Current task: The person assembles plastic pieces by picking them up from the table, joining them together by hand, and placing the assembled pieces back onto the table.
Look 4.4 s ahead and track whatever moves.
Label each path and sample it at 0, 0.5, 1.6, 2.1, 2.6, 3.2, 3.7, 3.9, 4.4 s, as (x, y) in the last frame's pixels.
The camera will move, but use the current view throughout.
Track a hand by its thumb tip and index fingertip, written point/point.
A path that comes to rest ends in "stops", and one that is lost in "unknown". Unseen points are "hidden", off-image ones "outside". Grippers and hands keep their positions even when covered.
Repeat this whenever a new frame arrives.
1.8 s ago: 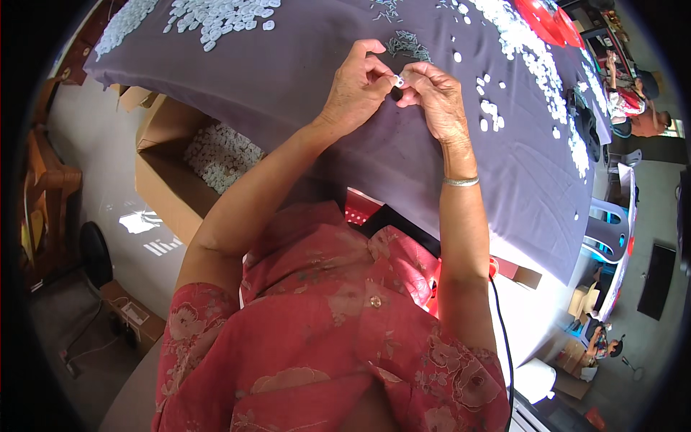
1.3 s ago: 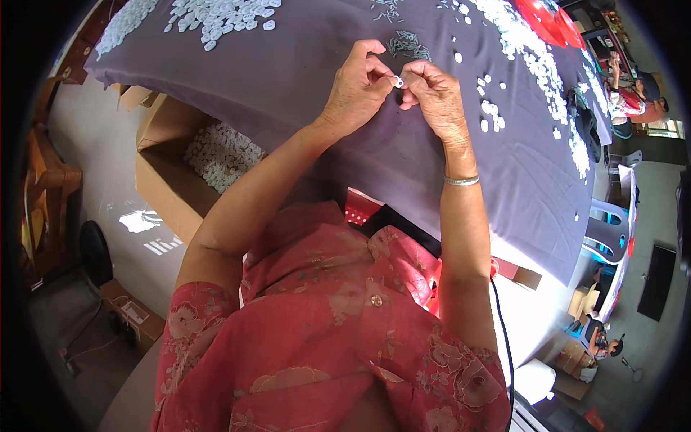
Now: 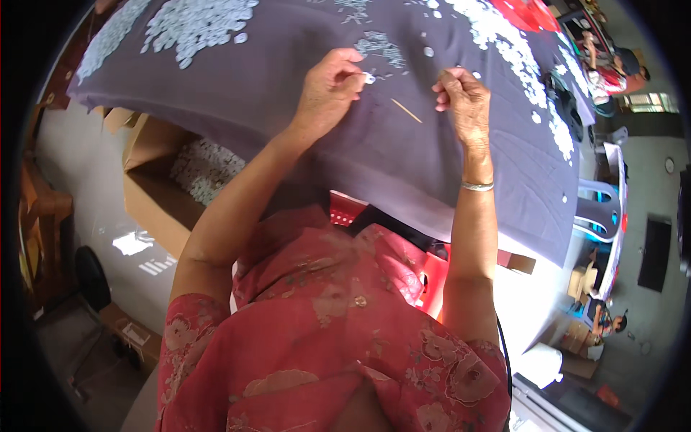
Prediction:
white oval plastic cap: (460, 116) (460, 116) (448, 124) (446, 127) (395, 65) (378, 64) (377, 67) (377, 67) (384, 65)
right hand: (444, 73)/(437, 78) (475, 120)/(474, 117) (455, 121)/(456, 119) (447, 127)/(452, 123) (401, 68)/(400, 61) (386, 62)/(386, 58) (387, 65)/(385, 60) (388, 66)/(385, 62) (393, 64)/(391, 59)

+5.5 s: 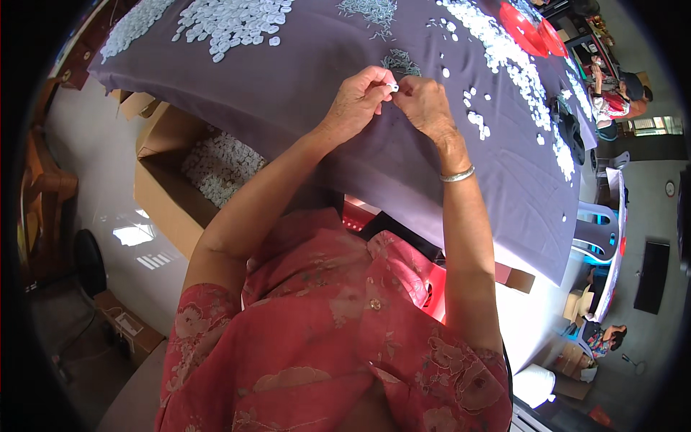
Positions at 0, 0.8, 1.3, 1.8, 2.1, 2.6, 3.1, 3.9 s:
white plastic piece with hole: (393, 87) (392, 88) (393, 93) (393, 93) (393, 92) (392, 91) (392, 93) (367, 71)
left hand: (389, 88)/(395, 86) (390, 90)/(393, 83) (392, 93)/(389, 72) (392, 93)/(384, 68) (393, 94)/(380, 66) (393, 93)/(378, 65) (391, 94)/(380, 65) (367, 72)/(351, 53)
right hand: (396, 93)/(400, 89) (405, 83)/(404, 85) (403, 79)/(401, 78) (399, 81)/(396, 79) (399, 82)/(395, 80) (399, 82)/(395, 81) (409, 78)/(398, 81) (416, 87)/(415, 85)

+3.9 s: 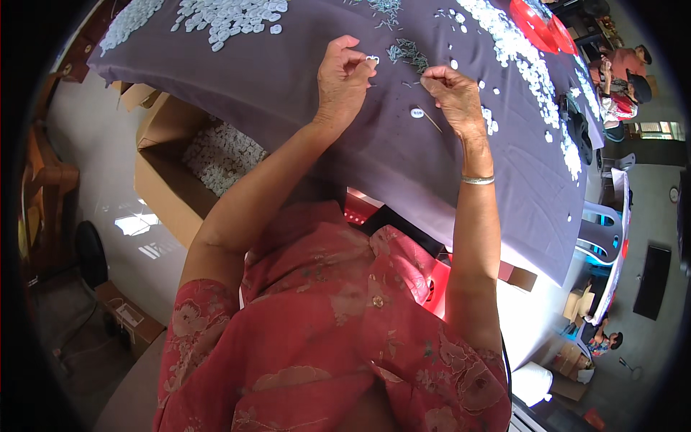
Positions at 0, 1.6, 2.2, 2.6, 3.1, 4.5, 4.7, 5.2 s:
white plastic piece with hole: (373, 60) (381, 66) (380, 66) (391, 75) (398, 80) (394, 82) stops
left hand: (373, 61)/(357, 42) (381, 68)/(370, 50) (380, 68)/(370, 50) (390, 76)/(383, 57) (395, 82)/(390, 58) (390, 84)/(385, 56) (386, 83)/(383, 69) (387, 82)/(381, 52)
right hand: (424, 78)/(422, 76) (421, 83)/(421, 78) (418, 81)/(417, 77) (404, 87)/(410, 83) (407, 69)/(401, 65) (399, 76)/(395, 75) stops

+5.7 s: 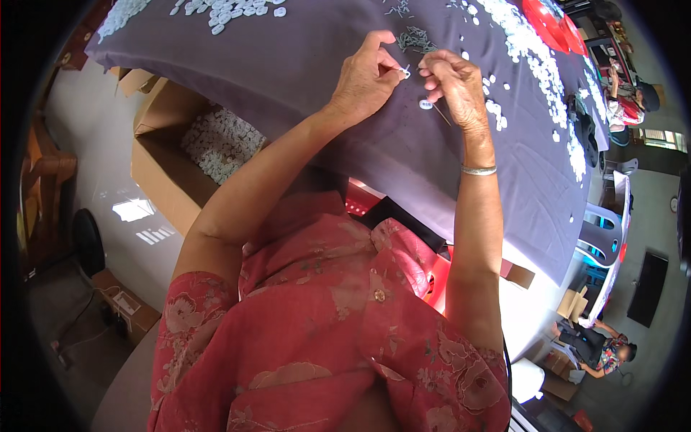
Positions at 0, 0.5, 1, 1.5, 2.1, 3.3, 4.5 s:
white oval plastic cap: (425, 105) (425, 105) (425, 105) (425, 105) (425, 105) (425, 105) (423, 65)
right hand: (431, 62)/(421, 63) (416, 61)/(410, 62) (411, 65)/(407, 66) (411, 64)/(410, 65) (410, 65)/(410, 64) (440, 94)/(437, 91) (431, 63)/(429, 59)

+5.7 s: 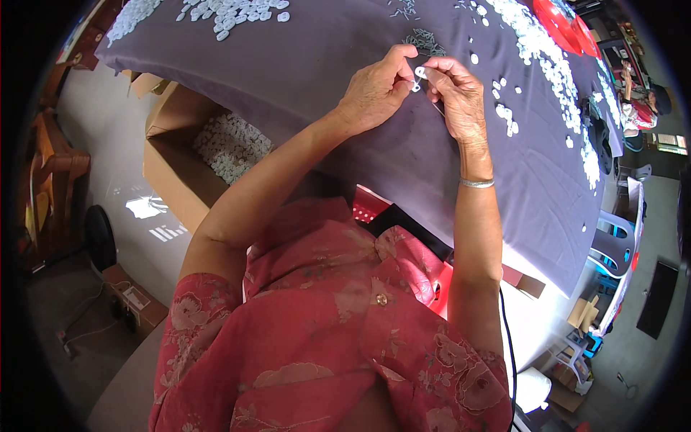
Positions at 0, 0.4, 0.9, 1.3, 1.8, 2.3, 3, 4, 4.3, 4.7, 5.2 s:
white plastic piece with hole: (416, 87) (415, 87) (415, 85) (414, 83) (417, 79) (420, 84) (414, 92) (409, 98) (410, 94) (401, 71) (292, 30)
white oval plastic cap: (421, 72) (421, 73) (417, 74) (414, 76) (415, 75) (419, 82) (414, 90) (409, 98) (410, 94) (401, 71) (292, 30)
left hand: (407, 83)/(413, 55) (407, 83)/(413, 55) (408, 82)/(410, 52) (404, 80)/(406, 50) (405, 78)/(408, 51) (412, 77)/(414, 57) (409, 82)/(414, 57) (408, 88)/(420, 61) (410, 87)/(420, 60) (396, 63)/(398, 45) (284, 20)/(285, 18)
right hand: (429, 71)/(425, 65) (428, 72)/(424, 66) (424, 73)/(420, 68) (421, 75)/(418, 71) (413, 85)/(417, 75) (419, 90)/(422, 78) (411, 94)/(415, 80) (403, 100)/(419, 101) (404, 98)/(419, 99) (422, 91)/(433, 82) (509, 74)/(508, 74)

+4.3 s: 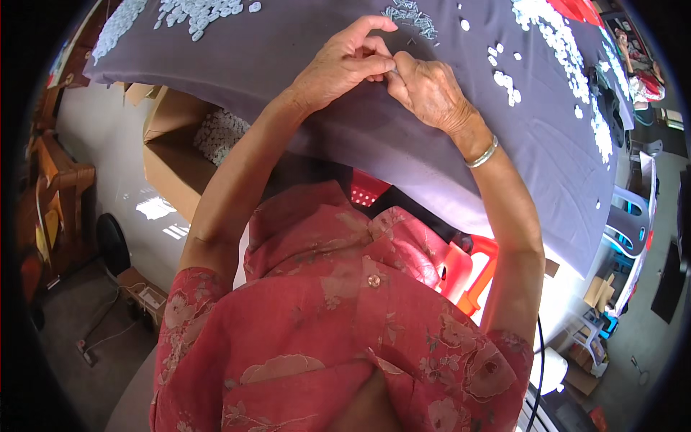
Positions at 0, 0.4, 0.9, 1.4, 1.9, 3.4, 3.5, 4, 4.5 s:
white plastic piece with hole: (394, 69) (380, 45) (267, 20) stops
white oval plastic cap: (394, 69) (380, 45) (267, 20) stops
white plastic piece with hole: hidden hidden hidden hidden (513, 97) (369, 37) (358, 32) (369, 39) (394, 54)
left hand: (394, 62)/(403, 33) (377, 38)/(377, 20) (261, 11)/(262, 9) (331, 23)/(329, 11) (343, 21)/(345, 17) (356, 40)/(351, 17) (346, 32)/(338, 13) (354, 37)/(354, 34) (380, 50)/(374, 24)
right hand: (391, 74)/(407, 73) (409, 65)/(420, 54) (505, 41)/(504, 41) (549, 89)/(547, 87) (520, 100)/(520, 97) (397, 40)/(395, 38) (398, 38)/(397, 34) (380, 54)/(386, 51) (403, 44)/(400, 41)

